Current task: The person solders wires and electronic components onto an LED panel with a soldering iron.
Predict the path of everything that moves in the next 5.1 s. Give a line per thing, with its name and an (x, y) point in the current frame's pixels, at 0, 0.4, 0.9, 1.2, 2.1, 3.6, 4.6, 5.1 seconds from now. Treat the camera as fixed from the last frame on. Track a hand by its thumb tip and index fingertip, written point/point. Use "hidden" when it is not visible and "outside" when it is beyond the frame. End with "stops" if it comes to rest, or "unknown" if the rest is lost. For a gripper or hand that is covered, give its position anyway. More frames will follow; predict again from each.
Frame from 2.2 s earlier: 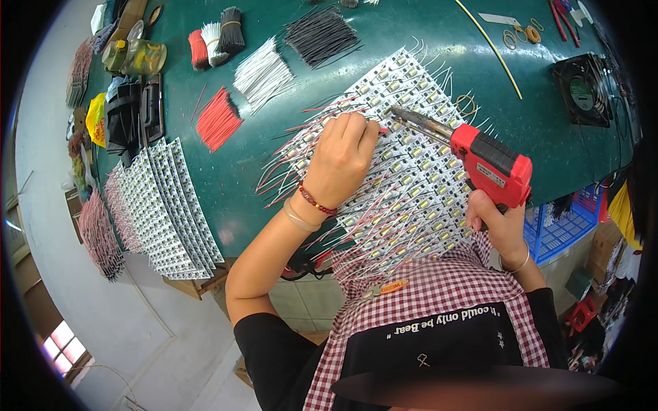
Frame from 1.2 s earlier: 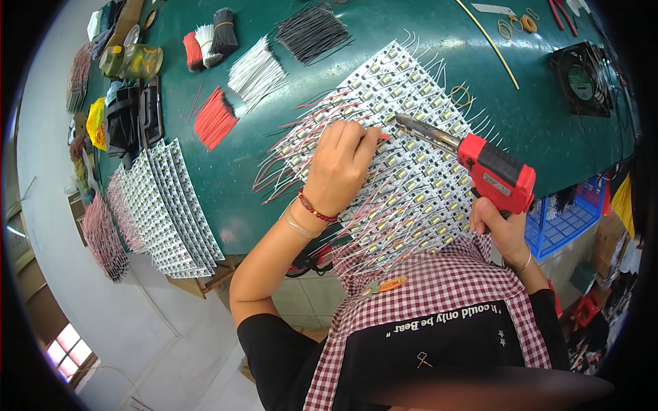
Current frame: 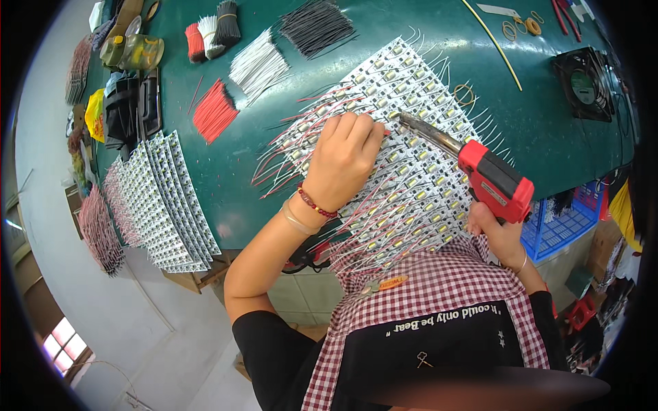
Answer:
red and black soldering gun: (485, 172) (505, 174) (478, 189) (472, 194) (484, 180) (479, 172) (473, 178) (488, 178)
small bunch of red wires: (387, 133) (436, 187) (447, 218) (449, 215) (444, 214) (388, 140) stops
left hand: (373, 140)/(379, 128) (412, 185)/(424, 179) (442, 221)/(448, 217) (437, 220)/(442, 214) (433, 216)/(436, 211) (366, 149)/(384, 135) (374, 146)/(385, 136) (373, 147)/(383, 136)
right hand: (468, 212)/(469, 194) (468, 214)/(468, 188) (450, 221)/(460, 191) (452, 221)/(461, 190) (451, 220)/(453, 205) (467, 201)/(468, 198) (458, 213)/(461, 201) (472, 205)/(468, 202)

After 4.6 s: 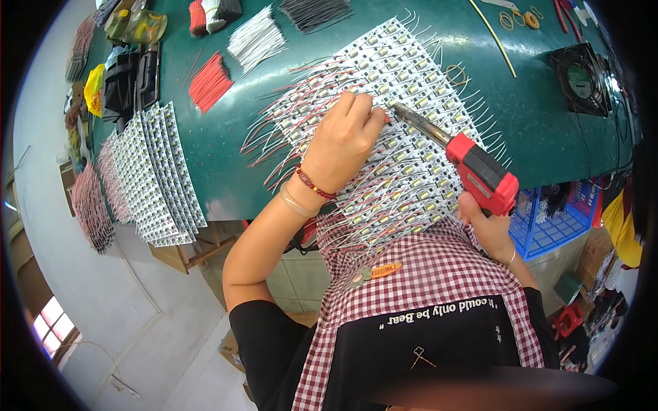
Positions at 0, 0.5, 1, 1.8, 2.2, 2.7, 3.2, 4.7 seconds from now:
red and black soldering gun: (472, 165) (488, 166) (487, 179) (483, 183) (486, 194) (479, 195) (484, 195) (478, 207)
small bunch of red wires: (386, 119) (385, 120) (394, 128) (393, 129) (400, 143) (400, 138) (400, 137) (407, 149)
left hand: (370, 123)/(382, 113) (368, 124)/(380, 113) (377, 134)/(390, 122) (379, 133)/(387, 123) (383, 149)/(399, 135) (382, 144)/(397, 134) (387, 143)/(399, 134) (394, 156)/(401, 147)
right hand: (455, 201)/(459, 189) (470, 193)/(466, 190) (470, 205)/(467, 190) (462, 213)/(461, 203) (467, 217)/(467, 193) (463, 214)/(464, 220) (465, 218)/(464, 202) (464, 224)/(463, 225)

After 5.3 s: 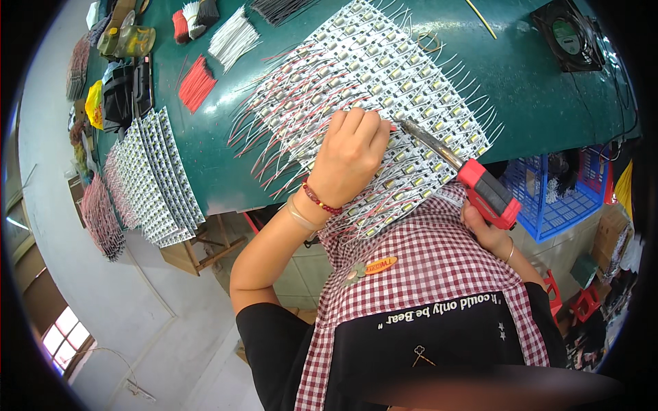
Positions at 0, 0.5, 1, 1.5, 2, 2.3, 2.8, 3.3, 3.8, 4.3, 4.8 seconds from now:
red and black soldering gun: (480, 187) (490, 185) (493, 187) (483, 197) (488, 198) (483, 197) (487, 199) (492, 207) (483, 207) stops
small bunch of red wires: (393, 127) (391, 126) (361, 122) (399, 141) (400, 142) (399, 141) (399, 140) (407, 149) stops
left hand: (381, 137)/(386, 127) (380, 136)/(387, 123) (346, 135)/(352, 122) (384, 151)/(391, 135) (385, 150)/(394, 136) (385, 149)/(394, 137) (388, 149)/(394, 135) (391, 158)/(400, 145) (396, 159)/(399, 145) (393, 159)/(404, 144) (394, 157)/(405, 148)
right hand: (466, 208)/(465, 210) (466, 213)/(461, 193) (468, 212)/(463, 207) (464, 223)/(464, 213) (466, 225)/(465, 217) (465, 224)/(464, 216) (465, 225)/(465, 218) stops

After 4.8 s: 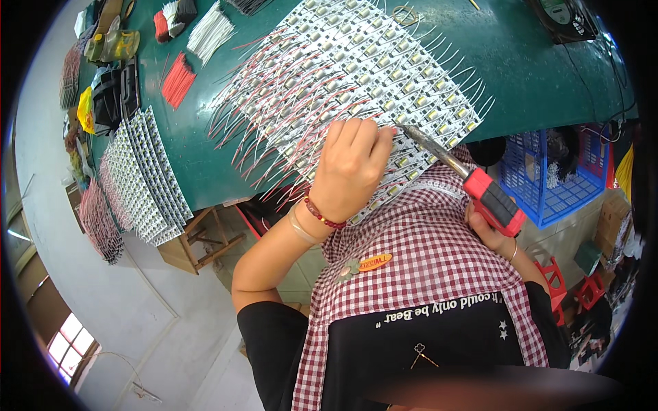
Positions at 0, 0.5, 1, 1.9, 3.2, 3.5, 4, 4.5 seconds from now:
red and black soldering gun: (484, 194) (490, 195) (496, 198) (486, 203) (493, 201) (492, 199) (498, 199) (491, 205)
small bunch of red wires: (395, 130) (395, 130) (379, 133) (402, 139) (400, 138) (400, 135) (389, 143) (407, 145)
left hand: (380, 142)/(391, 132) (382, 140)/(389, 132) (358, 142)/(373, 133) (391, 150)/(395, 139) (388, 150)/(391, 139) (384, 143)/(391, 131) (368, 148)/(380, 142) (390, 153)/(404, 144)

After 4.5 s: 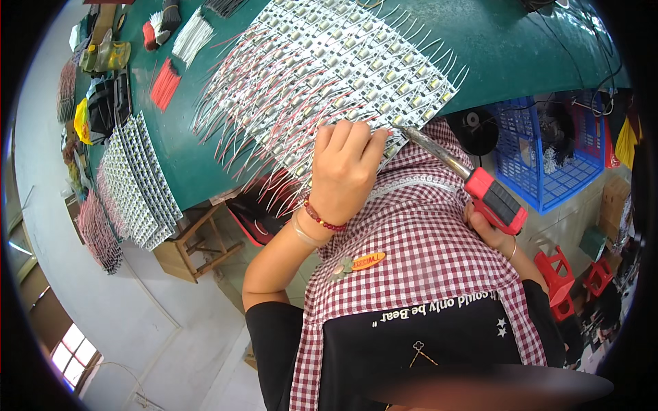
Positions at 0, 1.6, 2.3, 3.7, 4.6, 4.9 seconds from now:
red and black soldering gun: (486, 193) (490, 202) (496, 202) (510, 152) (482, 148) (482, 145)
small bunch of red wires: (389, 133) (400, 141) (399, 139) (331, 125) (338, 93) (340, 91)
left hand: (372, 143)/(385, 132) (389, 155)/(393, 139) (385, 153)/(397, 139) (321, 130)/(323, 127) (329, 101)/(330, 95) (327, 102)/(330, 94)
right hand: (465, 219)/(467, 213) (471, 224)/(472, 216) (474, 225)/(473, 217) (490, 185)/(477, 148) (462, 182)/(454, 149) (461, 178)/(454, 166)

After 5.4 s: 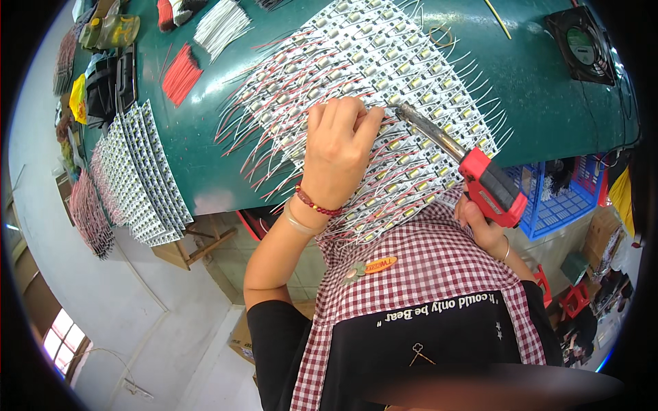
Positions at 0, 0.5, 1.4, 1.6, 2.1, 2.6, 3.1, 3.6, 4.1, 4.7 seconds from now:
red and black soldering gun: (484, 180) (492, 182) (498, 169) (495, 165) (504, 152) (536, 140) (552, 138) (596, 173) (596, 156) (587, 140)
small bunch of red wires: (380, 111) (370, 109) (351, 105) (359, 99) (331, 114) hidden hidden hidden hidden hidden
thin wooden stick: (490, 6) (490, 6) (490, 6) (490, 6) (490, 6) (490, 6) (490, 6) outside outside (386, 7)
right hand: (461, 207)/(456, 201) (466, 209)/(464, 175) (477, 198)/(469, 164) (473, 194)/(467, 162) (483, 180)/(476, 152) (518, 166)/(508, 136) (534, 162)/(524, 134) (581, 185)/(575, 158) (582, 166)/(573, 141) (573, 152)/(562, 129)

